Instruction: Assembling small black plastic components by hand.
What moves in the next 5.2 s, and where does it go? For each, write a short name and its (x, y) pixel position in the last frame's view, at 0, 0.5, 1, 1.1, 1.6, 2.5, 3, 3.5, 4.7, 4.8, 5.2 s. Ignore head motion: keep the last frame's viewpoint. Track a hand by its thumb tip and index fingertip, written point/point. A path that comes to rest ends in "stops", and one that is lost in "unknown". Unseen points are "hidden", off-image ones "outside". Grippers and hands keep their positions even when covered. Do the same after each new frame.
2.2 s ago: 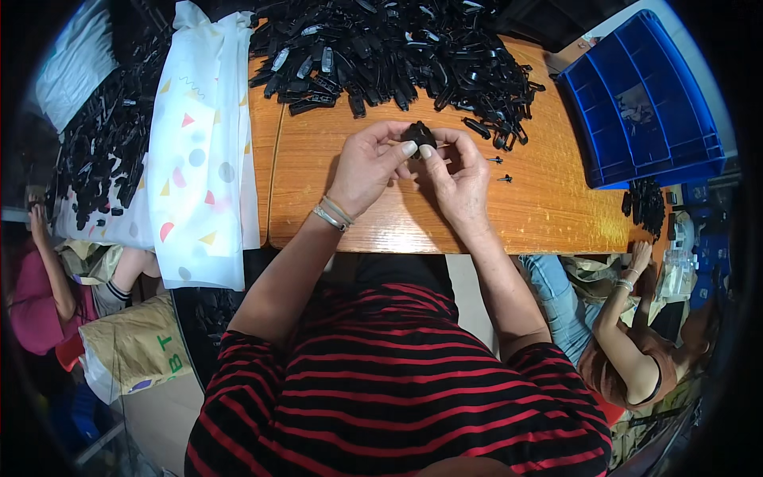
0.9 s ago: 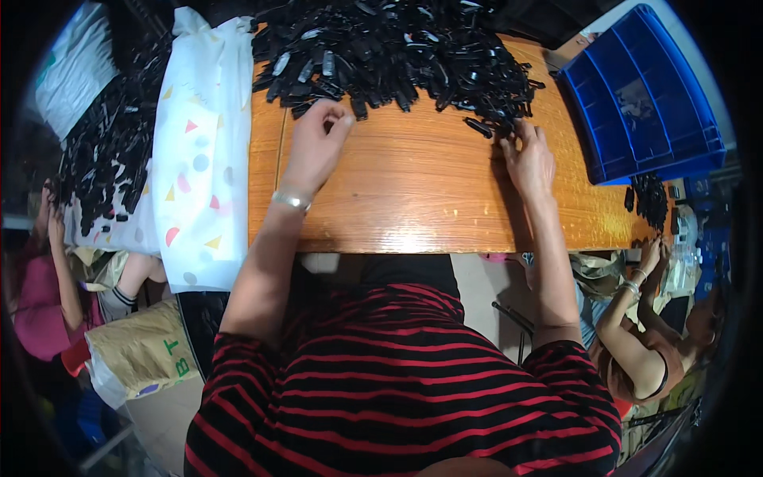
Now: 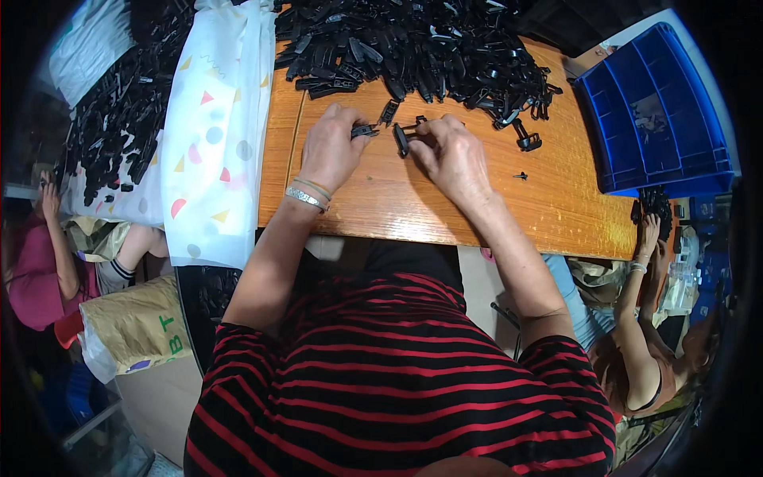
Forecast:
black clip body: (364, 130) (350, 133) (364, 118) (364, 116) (376, 118) hidden hidden hidden hidden hidden hidden
black slotted clip frame: (401, 141) (391, 139) (389, 125) (386, 127) (392, 124) hidden hidden hidden hidden hidden hidden
black slotted clip frame: hidden hidden hidden (317, 128) (317, 128) (317, 128) (317, 128) (317, 128) (317, 128) (317, 128) (342, 140)
left hand: (362, 137)/(361, 122) (355, 141)/(352, 125) (378, 126)/(378, 111) (376, 124)/(376, 108) (378, 128)/(380, 107) (325, 139)/(325, 155) (394, 119)/(380, 107) (394, 121)/(396, 107) (292, 229)/(302, 249) (269, 276)/(268, 286) (278, 257)/(280, 250)
right hand: (417, 142)/(426, 130) (402, 149)/(409, 140) (387, 144)/(393, 122) (388, 143)/(391, 124) (396, 138)/(394, 117) (397, 154)/(409, 134) (417, 137)/(430, 130) (412, 128)/(416, 117) (326, 244)/(322, 210) (332, 234)/(327, 207) (322, 140)/(315, 131)

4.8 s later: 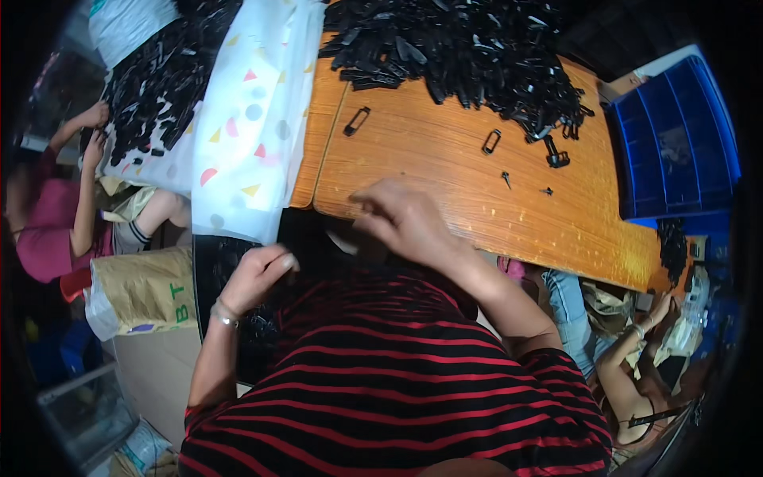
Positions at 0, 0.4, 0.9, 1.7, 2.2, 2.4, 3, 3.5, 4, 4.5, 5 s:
black slotted clip frame: (356, 120) (380, 134) (408, 152) (410, 122) (407, 126) (407, 129) (411, 151) hidden hidden hidden hidden
black clip body: hidden hidden hidden (395, 129) (392, 125) (394, 128) (400, 144) hidden hidden hidden hidden
black slotted clip frame: (491, 141) (491, 141) (491, 141) (491, 141) (491, 141) (491, 141) (491, 141) (491, 141) (489, 142) (473, 135) (448, 124)
black clip body: hidden hidden hidden (397, 97) (397, 97) (397, 97) (397, 97) (397, 97) (397, 97) (391, 94) (412, 116)
left hand: (289, 257)/(286, 268) (302, 238)/(305, 232) (366, 93)/(366, 78) (396, 141)/(406, 125) (391, 138)/(393, 118) (391, 140)/(394, 118) (396, 152)/(404, 131) (397, 150)/(408, 165) (398, 91)/(388, 94) (395, 95)/(386, 85) (405, 113)/(409, 106)
right hand: (358, 223)/(357, 196) (358, 132)/(353, 123) (415, 160)/(418, 148) (412, 138)/(417, 120) (410, 144)/(416, 125) (409, 147)/(414, 129) (406, 162)/(412, 149) (384, 185)/(400, 158) (498, 148)/(491, 136) (464, 141)/(465, 126) (444, 139)/(450, 124)

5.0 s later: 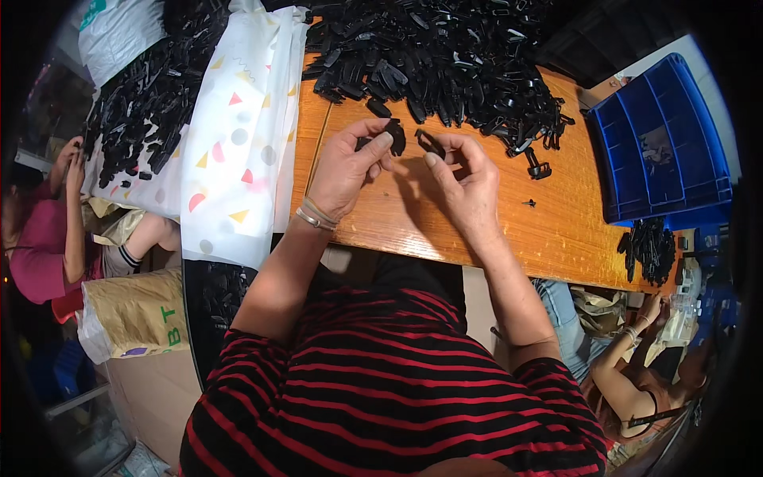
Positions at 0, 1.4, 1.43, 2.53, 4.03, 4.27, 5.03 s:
black slotted clip frame: (540, 171) (540, 171) (542, 172) (433, 175) (413, 161) (394, 191) hidden
black clip body: (378, 109) (378, 109) (378, 109) (379, 123) (401, 151) (390, 178) hidden
left hand: (388, 134)/(392, 126) (360, 134)/(360, 153) (362, 130)/(360, 143) (379, 111)/(358, 108) (405, 155)/(411, 141) (382, 160)/(400, 170) (299, 254)/(306, 247)
right hand: (427, 158)/(433, 142) (538, 168)/(538, 168) (542, 168)/(545, 169) (439, 183)/(440, 174) (409, 171)/(422, 145) (380, 200)/(398, 172) (344, 184)/(339, 171)

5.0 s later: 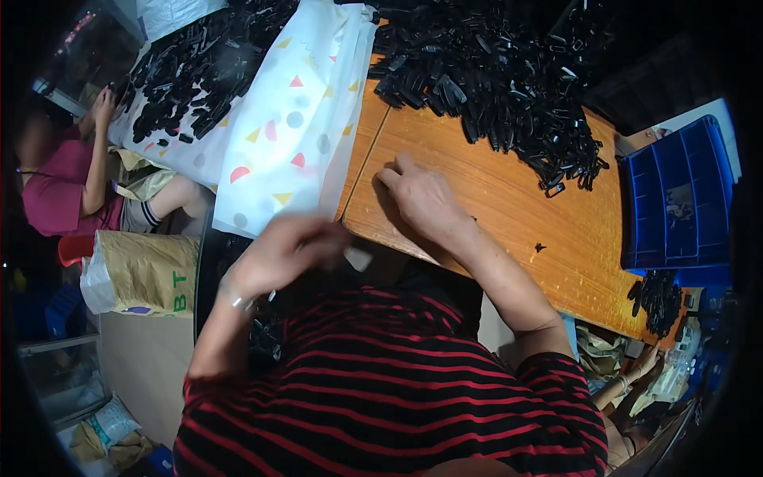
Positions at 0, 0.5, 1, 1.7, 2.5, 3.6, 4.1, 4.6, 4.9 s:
black slotted clip frame: hidden (431, 192) (442, 145) (426, 168) hidden hidden hidden hidden hidden
black clip body: hidden hidden (422, 134) (417, 154) hidden hidden hidden hidden hidden
black clip body: hidden hidden hidden hidden hidden (433, 161) (430, 152) (456, 153) (452, 158)
black slotted clip frame: hidden hidden hidden hidden hidden (469, 177) (471, 188) (470, 162) (464, 168)
left hand: (336, 244)/(343, 239) (397, 99)/(384, 95) (422, 140)/(421, 127) (423, 161)/(429, 152) (464, 132)/(468, 121) (430, 160)/(426, 154) (426, 161)/(427, 145) (454, 163)/(457, 148) (450, 170)/(454, 154)
right hand: (388, 185)/(385, 171) (437, 201)/(438, 188) (439, 157)/(445, 145) (423, 174)/(435, 157) (508, 153)/(514, 130) (475, 181)/(476, 171) (476, 192)/(480, 179) (467, 170)/(475, 154) (459, 178)/(466, 159)

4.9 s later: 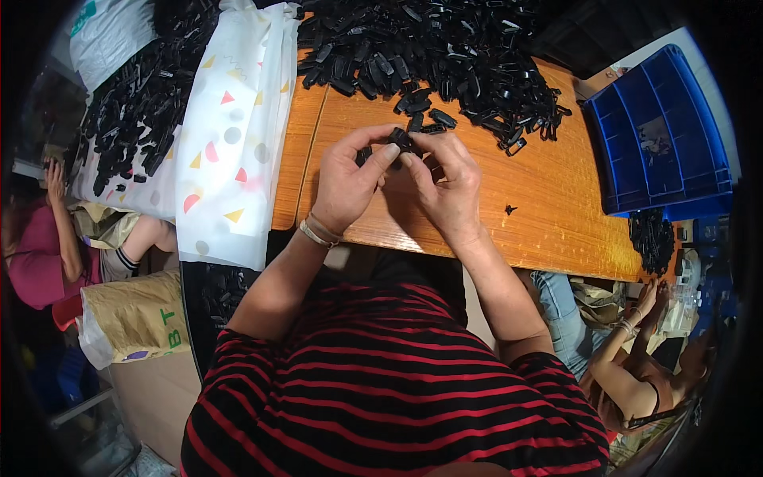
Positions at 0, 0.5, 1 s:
black clip body: (397, 138) (370, 184) hidden
black slotted clip frame: (411, 147) (373, 194) hidden
left hand: (396, 152)/(398, 134) (358, 158)/(377, 178) (248, 301)/(246, 292)
right hand: (408, 158)/(412, 137) (351, 203)/(370, 161) (460, 167)/(466, 150)

